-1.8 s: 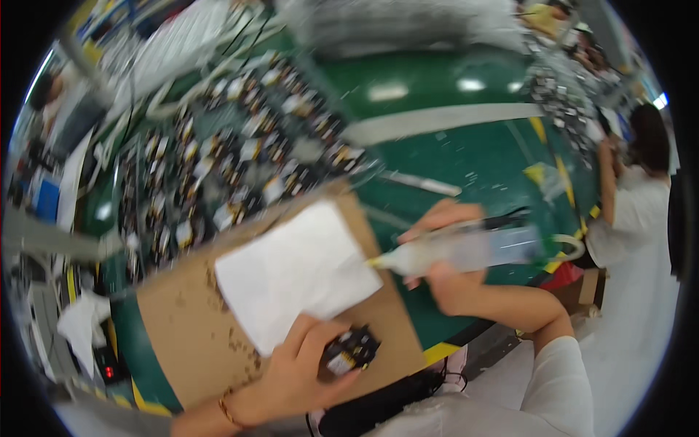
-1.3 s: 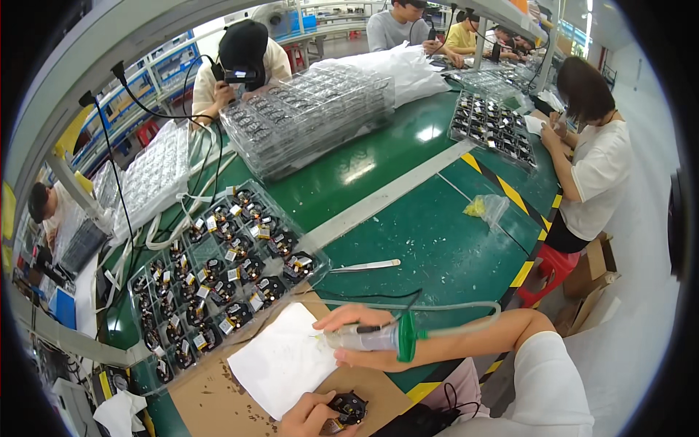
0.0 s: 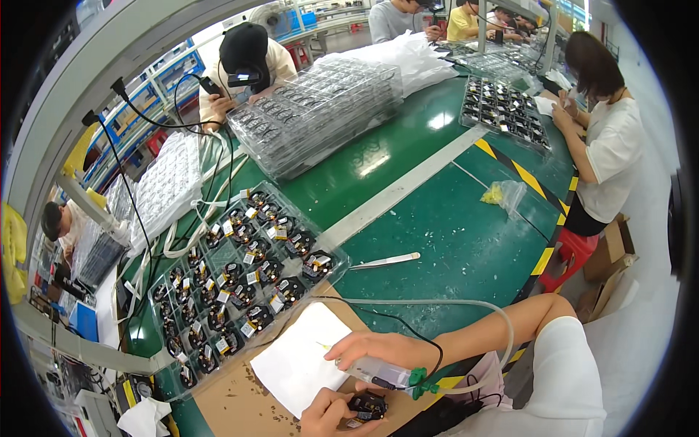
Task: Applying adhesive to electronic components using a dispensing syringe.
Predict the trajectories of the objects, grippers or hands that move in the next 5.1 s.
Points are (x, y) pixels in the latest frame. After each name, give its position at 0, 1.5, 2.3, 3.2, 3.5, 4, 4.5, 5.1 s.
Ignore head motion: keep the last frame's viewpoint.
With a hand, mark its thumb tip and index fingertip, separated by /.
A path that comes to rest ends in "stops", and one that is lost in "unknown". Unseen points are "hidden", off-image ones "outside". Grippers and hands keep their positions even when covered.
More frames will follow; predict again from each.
dispensing syringe with green cap: (382, 373) (417, 393) (420, 407) (418, 406) (418, 408) (413, 414) (411, 422) (412, 420)
left hand: (385, 418)/(353, 414) (379, 409)/(358, 379) stops
right hand: (359, 386)/(343, 368) (393, 421)/(369, 386) (392, 428)/(379, 398) (392, 427)/(379, 397) (393, 428)/(382, 399) (390, 429)/(385, 406) (388, 428)/(388, 418) (390, 429)/(389, 416)

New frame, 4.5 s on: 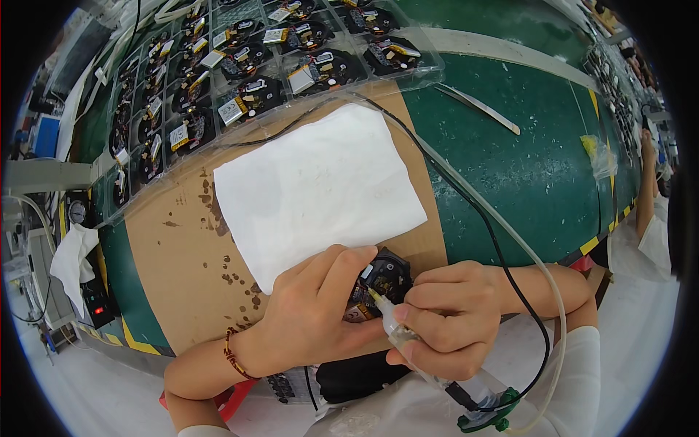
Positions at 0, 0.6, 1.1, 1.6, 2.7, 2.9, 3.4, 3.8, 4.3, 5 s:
dispensing syringe with green cap: (435, 363) (438, 361) (456, 351) (468, 343) (490, 299) (490, 292) (496, 289) stops
right hand: (388, 351)/(413, 349) (392, 354)/(416, 347) (398, 356)/(423, 321) (401, 353)/(423, 308) (402, 328)/(433, 266) (403, 324)/(434, 260) (408, 322)/(443, 252) (409, 325)/(450, 253) (409, 322)/(449, 249) (408, 319)/(448, 248)

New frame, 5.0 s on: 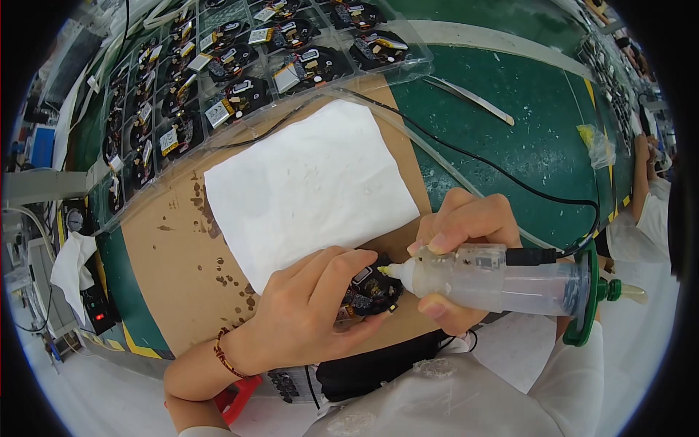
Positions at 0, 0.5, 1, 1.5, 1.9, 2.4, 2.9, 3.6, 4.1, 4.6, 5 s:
dispensing syringe with green cap: (494, 281) (493, 283) (490, 279) (487, 281) (486, 284) (481, 288) (480, 289) (487, 283) (491, 280) (493, 279) (498, 278)
right hand: (402, 317)/(441, 244) (400, 316)/(442, 243) (400, 318)/(437, 243) (400, 321)/(433, 248) (398, 321)/(429, 248) (394, 327)/(422, 252) (396, 329)/(420, 255) (399, 324)/(429, 248) (403, 317)/(436, 244) (408, 316)/(441, 241) (415, 331)/(445, 252)

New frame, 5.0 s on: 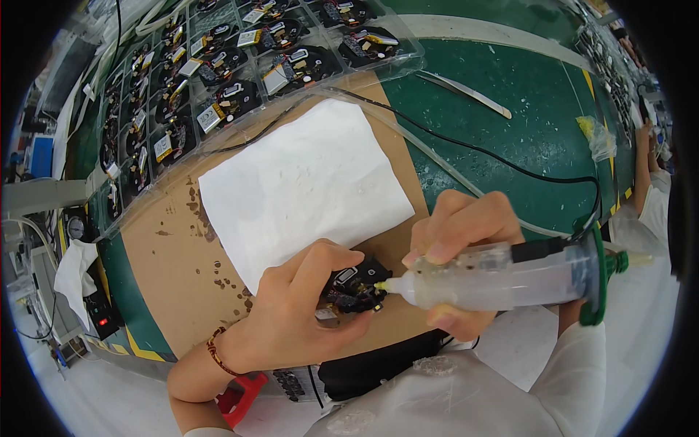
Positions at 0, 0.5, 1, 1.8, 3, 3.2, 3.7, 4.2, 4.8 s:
dispensing syringe with green cap: (494, 277) (492, 217) (504, 237) (464, 328) (456, 331) stops
round black electronic component with battery: (354, 286) (325, 266) (337, 269) (341, 269) stops
left hand: (364, 311)/(356, 257) (349, 298)/(320, 238) (340, 278)/(326, 243) (342, 273)/(332, 244) (343, 270)/(331, 245) (342, 271)/(331, 244) stops
right hand: (410, 332)/(437, 252) (411, 241)/(432, 171) (425, 275)/(458, 194) (396, 346)/(407, 297) (394, 344)/(403, 298) (388, 338)/(400, 297) (395, 347)/(403, 297) stops

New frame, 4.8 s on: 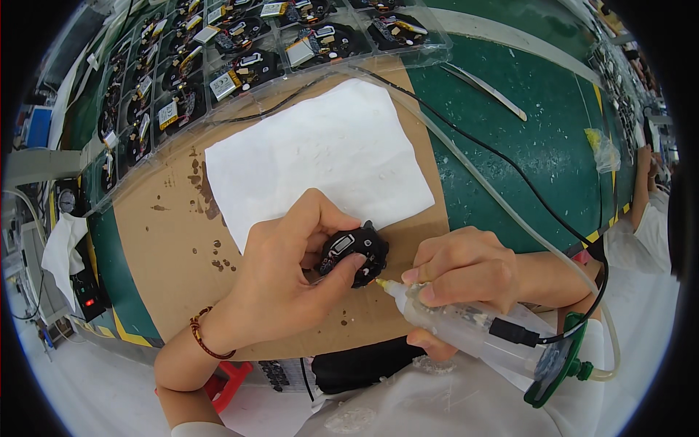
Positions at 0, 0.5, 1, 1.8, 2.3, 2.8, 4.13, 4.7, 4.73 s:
dispensing syringe with green cap: (472, 328) (470, 327) (474, 325) (473, 331) (478, 332) (477, 331) (502, 179) (487, 186) (483, 185)
round black electronic component with battery: (354, 256) (352, 255) (353, 255) hidden hidden (355, 258) (340, 243) outside outside
right hand: (403, 343)/(424, 292) (402, 345)/(422, 290) (405, 343)/(423, 289) (407, 347)/(426, 297) (409, 347)/(431, 296) (410, 347)/(431, 296) (435, 187)/(462, 143) (426, 193)/(457, 146) (422, 199)/(453, 149)

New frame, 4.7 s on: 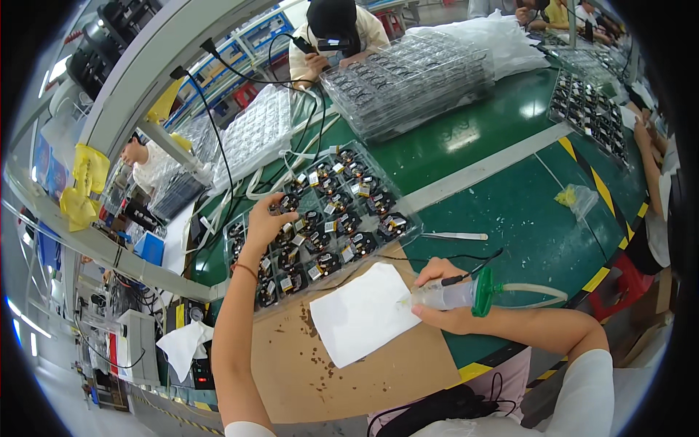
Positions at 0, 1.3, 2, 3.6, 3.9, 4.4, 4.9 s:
dispensing syringe with green cap: (448, 295) (448, 286) (444, 252) (432, 266) (426, 257) (419, 297) (410, 321)
round black electronic component with battery: (286, 204) (314, 203) stops
round black electronic component with battery: (297, 184) (284, 180) (408, 370) (403, 365) stops
white paper tissue: (364, 314) (364, 314) (364, 314) (364, 314) (364, 314) (364, 314) (365, 299)
left hand: (295, 219)/(284, 196) (280, 181)/(280, 172) (408, 352)/(408, 346) (414, 290)/(417, 260) (385, 308)/(382, 293) (353, 364)/(351, 359) (357, 348)/(361, 343)
right hand: (415, 312)/(423, 283) (413, 299)/(420, 273) (417, 270)/(422, 260) (419, 288)/(404, 269) (421, 273)/(407, 253) (412, 319)/(395, 293) (407, 342)/(389, 324)

